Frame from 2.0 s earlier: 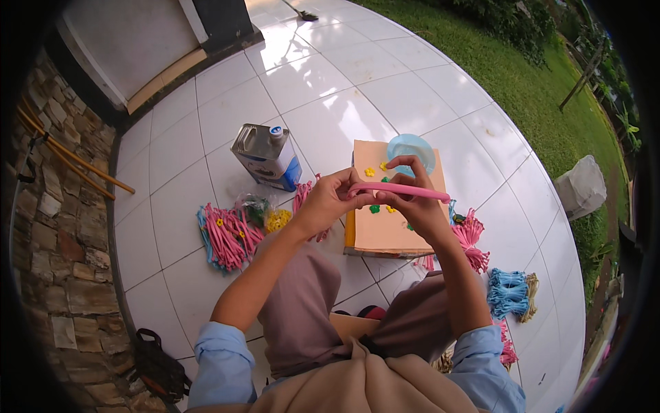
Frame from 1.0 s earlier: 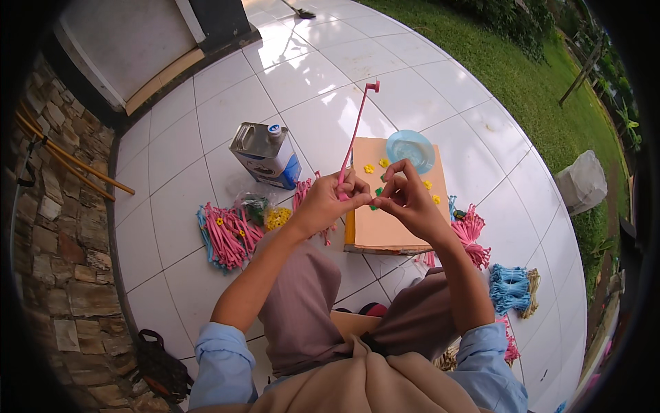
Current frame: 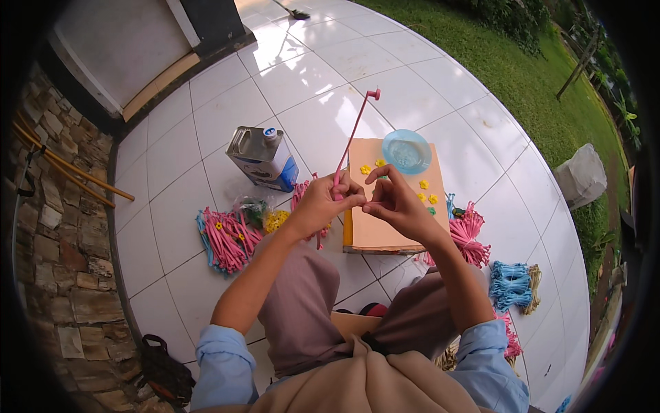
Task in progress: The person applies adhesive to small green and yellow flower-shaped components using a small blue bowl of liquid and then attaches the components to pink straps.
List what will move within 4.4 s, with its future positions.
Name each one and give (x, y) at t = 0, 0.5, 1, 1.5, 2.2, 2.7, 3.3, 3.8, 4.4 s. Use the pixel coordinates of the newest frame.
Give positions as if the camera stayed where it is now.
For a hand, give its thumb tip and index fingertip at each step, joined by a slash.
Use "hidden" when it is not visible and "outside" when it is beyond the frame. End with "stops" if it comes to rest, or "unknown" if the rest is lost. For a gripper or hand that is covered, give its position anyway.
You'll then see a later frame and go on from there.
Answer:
pink sandal strap: (337, 193) (316, 172) (322, 176) (328, 173) (330, 182) (338, 180) (351, 171) (358, 173) (362, 175)
pink strap with yellow flower: (321, 233) (324, 208) (318, 220) (322, 220) (324, 225) (331, 220) (334, 216) hidden hidden
green plastic flower: (376, 193) (376, 193) (376, 193) (376, 193) (351, 184) (354, 179) (398, 166) (366, 168) (364, 162)
left hand: (362, 196)/(337, 196) (316, 151)/(331, 154) (330, 165)/(336, 171) (335, 164)/(335, 172) (357, 178)/(356, 180) (358, 174)/(362, 181) (351, 168)/(357, 182) (362, 172)/(368, 183) (366, 171)/(372, 183)
right hand: (364, 207)/(370, 183) (394, 172)/(395, 146) (397, 192)/(395, 181) (383, 197)/(380, 184) (367, 191)/(375, 168) (379, 184)/(380, 173) (411, 170)/(447, 151) (387, 167)/(414, 153) (385, 161)/(413, 155)

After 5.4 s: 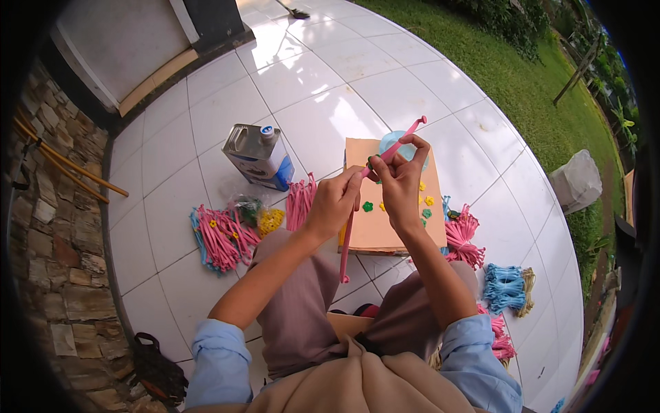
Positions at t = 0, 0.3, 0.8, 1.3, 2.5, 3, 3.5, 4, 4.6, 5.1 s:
pink sandal strap: (362, 174) (345, 175) (287, 154) (240, 177) hidden hidden hidden hidden hidden hidden
pink strap with yellow flower: hidden (327, 214) (272, 216) (229, 218) (219, 234) (219, 234) hidden hidden hidden hidden
green plastic flower: (372, 165) (367, 153) (299, 162) hidden hidden hidden hidden hidden hidden hidden
pink sandal strap: hidden hidden hidden hidden (307, 197) (287, 187) (276, 125) (256, 103) (237, 119) (253, 129)
pink sandal strap: hidden hidden hidden hidden hidden (295, 206) (271, 186) (282, 176) (274, 190) (280, 196)
left hand: (363, 178)/(368, 173) (341, 181)/(352, 164) (269, 154)/(286, 142) (219, 180)/(207, 161) (297, 210)/(298, 198) (279, 185)/(286, 160) (279, 130)/(284, 136) (257, 107)/(266, 114) (236, 120)/(245, 126) (253, 130)/(259, 136)
right hand: (373, 157)/(398, 139) (398, 138)/(397, 131) (307, 167)/(311, 120) (239, 179)/(241, 161) (304, 211)/(311, 200) (296, 190)/(306, 165) (367, 144)/(362, 119) (290, 189)/(293, 167) (295, 188)/(304, 166) (313, 182)/(319, 160)

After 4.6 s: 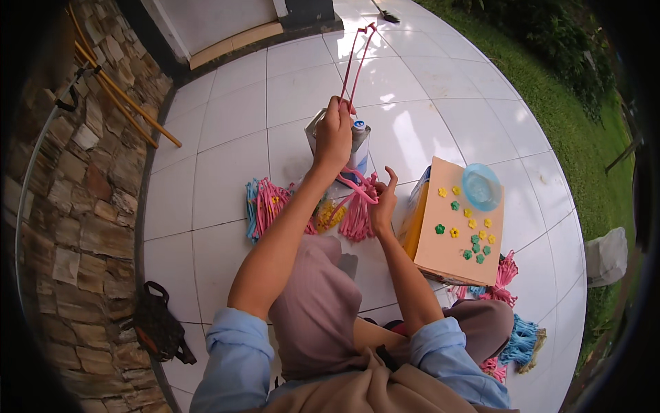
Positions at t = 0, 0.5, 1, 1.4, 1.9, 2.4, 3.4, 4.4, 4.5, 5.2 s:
pink sandal strap: (345, 104) (357, 120) (413, 154) (422, 170) (420, 164) (415, 177) (402, 167) (443, 200) stops
yellow plastic flower: (454, 232) (454, 232) (454, 232) (454, 232) (454, 232) (454, 232) (453, 230) (492, 196) (491, 196) (483, 190)
pink sandal strap: (356, 186) (358, 193) (415, 208) (424, 211) (417, 212) (409, 216) (408, 209) hidden hidden hidden
left hand: (345, 105)/(351, 114) (358, 120)/(360, 128) (417, 158)/(414, 153) (420, 166)/(416, 162) (422, 149)/(434, 151) (414, 153)/(432, 155) (420, 165)/(397, 173) (466, 202)/(437, 210) (467, 203)/(438, 211) (463, 197)/(435, 205)
right hand: (372, 189)/(386, 170) (387, 188)/(399, 168) (508, 138)/(508, 116) (506, 193)/(546, 154) (511, 192)/(539, 159) (510, 191)/(531, 172) (452, 231)/(455, 219) (490, 193)/(513, 190) (488, 193)/(513, 190) (486, 184)/(507, 173)

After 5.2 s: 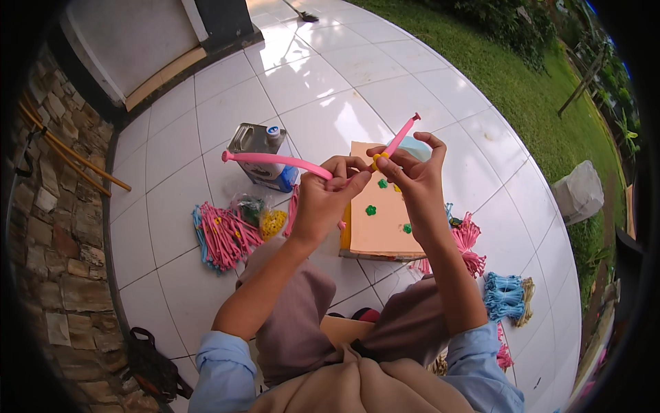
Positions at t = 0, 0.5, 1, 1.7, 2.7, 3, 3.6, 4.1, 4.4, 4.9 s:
pink sandal strap: (340, 179) (345, 174) (302, 137) hidden hidden hidden hidden hidden hidden hidden
yellow plastic flower: (378, 161) (379, 154) (300, 125) hidden hidden hidden hidden hidden hidden hidden
pink sandal strap: hidden hidden (333, 178) (340, 175) (342, 180) (320, 167) (327, 161) (355, 168) (361, 168) (364, 169)
green plastic flower: (370, 210) (370, 210) (370, 210) (370, 210) (370, 210) (370, 210) (376, 189) (372, 164) (375, 156) (371, 161)
left hand: (365, 174)/(336, 190) (360, 176)/(337, 180) (291, 154)/(286, 156) (339, 187)/(337, 174) (347, 174)/(353, 193) (321, 161)/(330, 175) (328, 160)/(334, 176) (354, 170)/(360, 186) (359, 171)/(366, 187) (363, 171)/(366, 185)
right hand: (383, 155)/(413, 137) (387, 150)/(416, 129) (338, 192)/(350, 169) (395, 171)/(404, 126) (412, 145)/(421, 127) (383, 196)/(385, 182) (383, 189)/(383, 172) (384, 161)/(405, 138) (387, 158)/(406, 143) (383, 162)/(405, 146)

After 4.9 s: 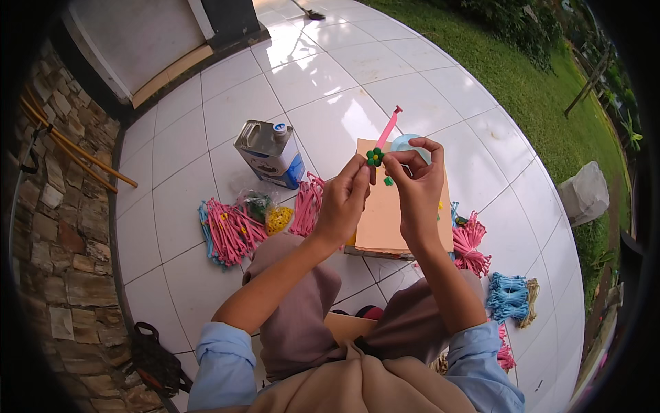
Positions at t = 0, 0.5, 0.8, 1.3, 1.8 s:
pink sandal strap: (368, 165) (369, 162) (371, 163) (351, 162) (251, 161)
green plastic flower: (374, 157) (373, 156) (374, 159) (356, 156) (248, 151)
left hand: (367, 167)/(370, 182) (370, 165)/(369, 178) (373, 169)/(370, 179) (350, 161)/(353, 179) (251, 173)/(241, 150)
right hand: (387, 159)/(409, 143) (378, 153)/(404, 138) (378, 157)/(407, 136) (396, 132)/(403, 106) (287, 155)/(290, 125)

